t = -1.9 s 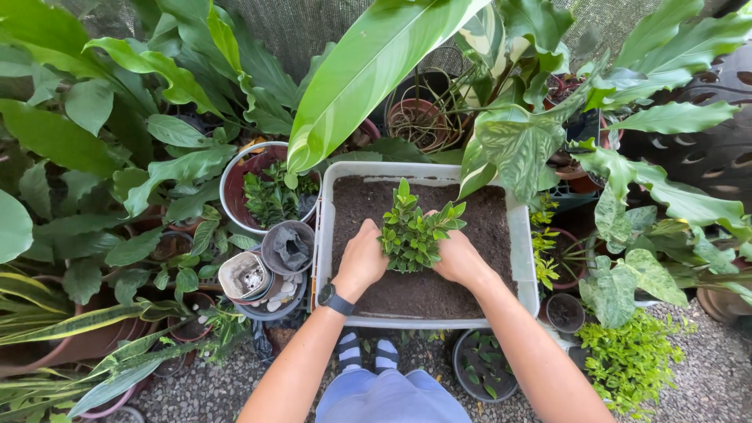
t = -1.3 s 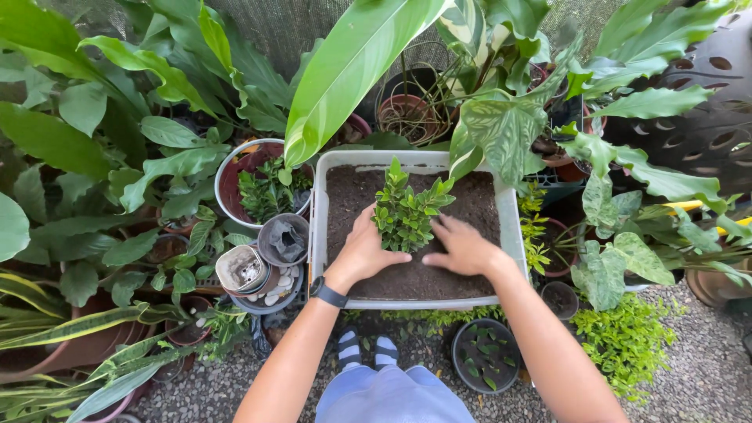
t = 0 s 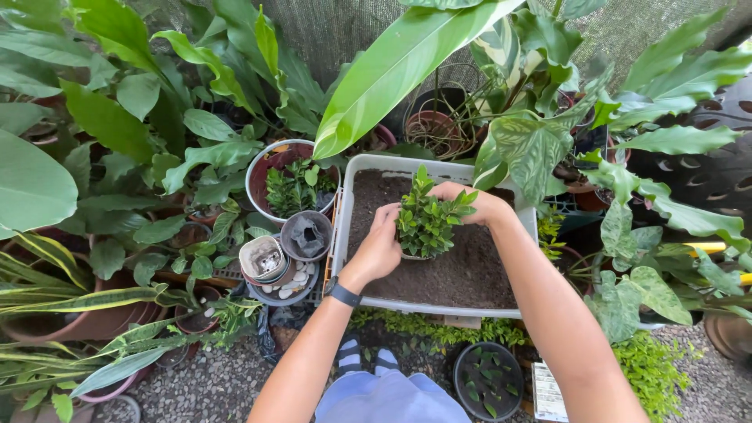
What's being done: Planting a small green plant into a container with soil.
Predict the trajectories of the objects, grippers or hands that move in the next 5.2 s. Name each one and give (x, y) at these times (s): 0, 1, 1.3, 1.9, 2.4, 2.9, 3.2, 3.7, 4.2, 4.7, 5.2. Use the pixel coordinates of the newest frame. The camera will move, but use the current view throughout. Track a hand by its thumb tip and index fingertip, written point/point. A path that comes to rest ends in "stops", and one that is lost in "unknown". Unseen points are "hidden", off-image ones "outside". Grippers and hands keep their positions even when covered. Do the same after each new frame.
left hand: (396, 246)/(405, 208) (433, 265)/(418, 207) (436, 255)/(419, 208) (430, 235)/(417, 213) (430, 234)/(418, 214) (429, 240)/(418, 216) (398, 252)/(390, 209) (410, 249)/(419, 217) (412, 236)/(409, 221) (408, 261)/(397, 247) (386, 258)/(385, 244)
right hand: (432, 223)/(417, 215) (430, 297)/(427, 279) (440, 296)/(434, 284) (448, 246)/(447, 230) (447, 231)/(446, 222) (436, 232)/(434, 226) (459, 251)/(466, 241) (424, 297)/(423, 279) (424, 259)/(426, 240) (429, 277)/(430, 269) (396, 297)/(390, 294)

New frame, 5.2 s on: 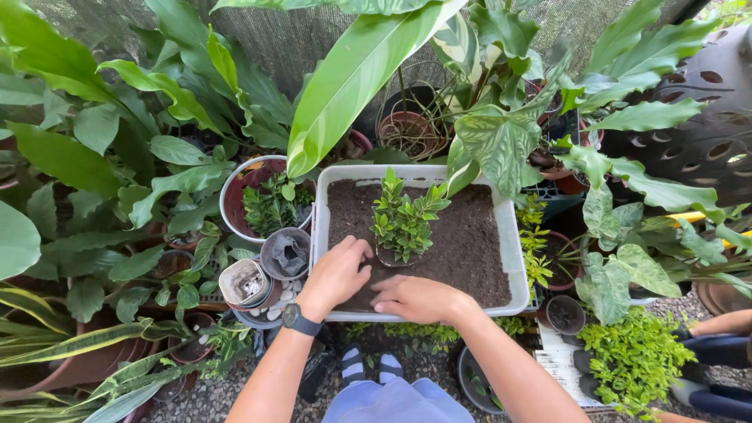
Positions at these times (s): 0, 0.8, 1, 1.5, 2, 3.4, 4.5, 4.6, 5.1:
small green plant in a little pot: (404, 221) (406, 223) (408, 224) (408, 224) (405, 223) (401, 241) (403, 239) (403, 236) (402, 232)
left hand: (369, 271)/(366, 257) (396, 270)/(384, 207) (392, 269)/(387, 208) (374, 237)/(379, 217) (378, 249)/(379, 232) (383, 260)/(384, 245) (379, 255)/(382, 242) (376, 254)/(380, 239) (372, 253)/(370, 238)
right hand: (382, 310)/(377, 307) (435, 211)/(417, 199) (396, 203)/(380, 195) (412, 217)/(397, 213) (426, 237)/(414, 222) (410, 254)/(406, 238) (413, 252)/(407, 234) (415, 254)/(409, 231) (439, 240)/(435, 227)

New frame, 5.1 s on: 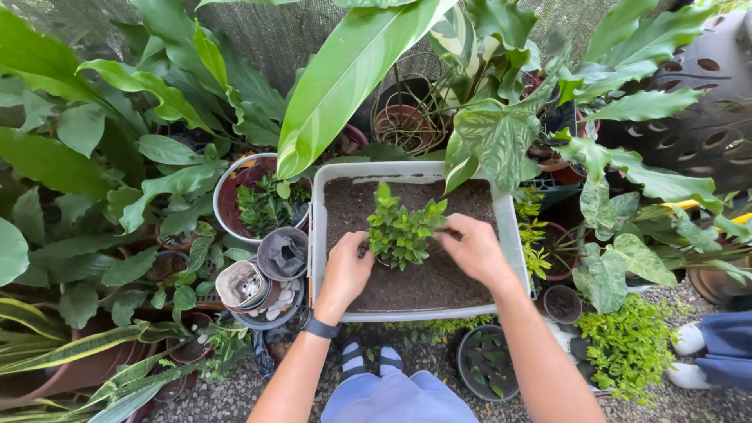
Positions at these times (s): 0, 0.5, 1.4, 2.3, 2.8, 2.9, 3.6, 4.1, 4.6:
small green plant in a little pot: (402, 229) (403, 227) (403, 218) (398, 213) (402, 221) (401, 222) (398, 226) (401, 229) (401, 234)
left hand: (372, 251)/(370, 236) (387, 260)/(370, 225) (393, 265)/(386, 219) (404, 241)/(393, 227) (401, 261)/(395, 235) (391, 267)/(390, 233) (386, 259)/(385, 233) (389, 260)/(386, 232) (386, 258)/(391, 235)
right hand: (440, 237)/(436, 224) (422, 258)/(420, 236) (411, 265)/(417, 230) (414, 248)/(414, 229) (407, 257)/(406, 235) (405, 262)/(405, 238) (409, 260)/(409, 238) (406, 257)/(398, 240) (407, 256)/(402, 240)

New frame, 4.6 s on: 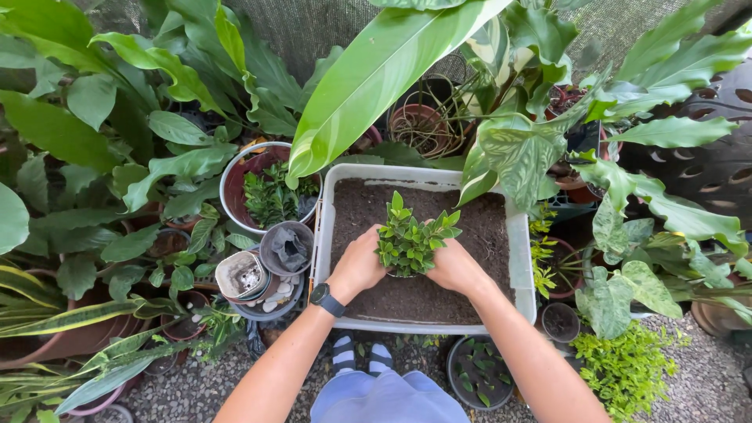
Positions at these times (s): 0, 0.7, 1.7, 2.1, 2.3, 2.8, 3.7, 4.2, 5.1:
small green plant in a little pot: (410, 239) (414, 231) (415, 222) (408, 222) (407, 226) (407, 228) (412, 233) stops
left hand: (394, 263)/(400, 239) (383, 257)/(382, 247) (438, 255)/(415, 229) (419, 245)/(397, 230) (417, 250)/(406, 232) (413, 254)/(409, 238) (390, 283)/(378, 235) (413, 286)/(400, 230) (409, 273)/(407, 233)
right hand: (415, 262)/(411, 245) (429, 257)/(422, 242) (439, 316)/(433, 300) (451, 250)/(445, 238) (427, 232)/(417, 222) (417, 233)/(413, 223) (438, 300)/(455, 284) (425, 317)/(417, 307) (432, 297)/(424, 289)

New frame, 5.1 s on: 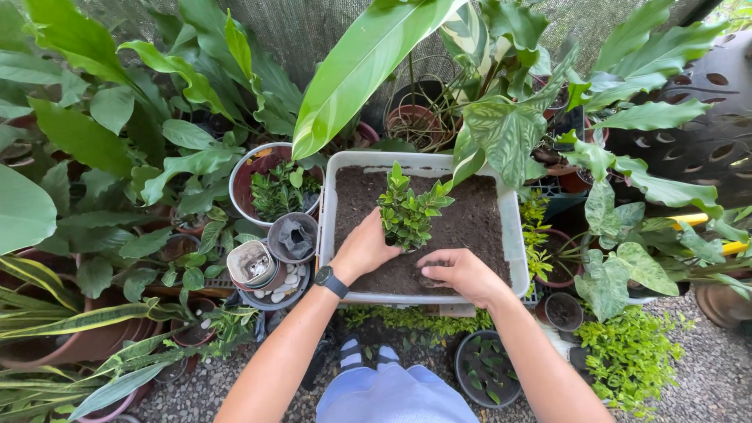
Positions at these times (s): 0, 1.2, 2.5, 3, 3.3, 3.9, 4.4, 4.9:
left hand: (402, 248)/(398, 211) (377, 250)/(371, 218) (367, 232)/(370, 211) (380, 243)/(378, 221) (388, 254)/(393, 214) (390, 247)/(388, 218) (390, 246)/(392, 219) (392, 243)/(394, 221)
right hand: (425, 272)/(417, 266) (405, 287)/(388, 277) (399, 197)/(382, 193) (431, 244)/(428, 228) (424, 240)/(421, 224) (417, 244)/(419, 223) (411, 242)/(405, 221) (414, 239)/(410, 224)

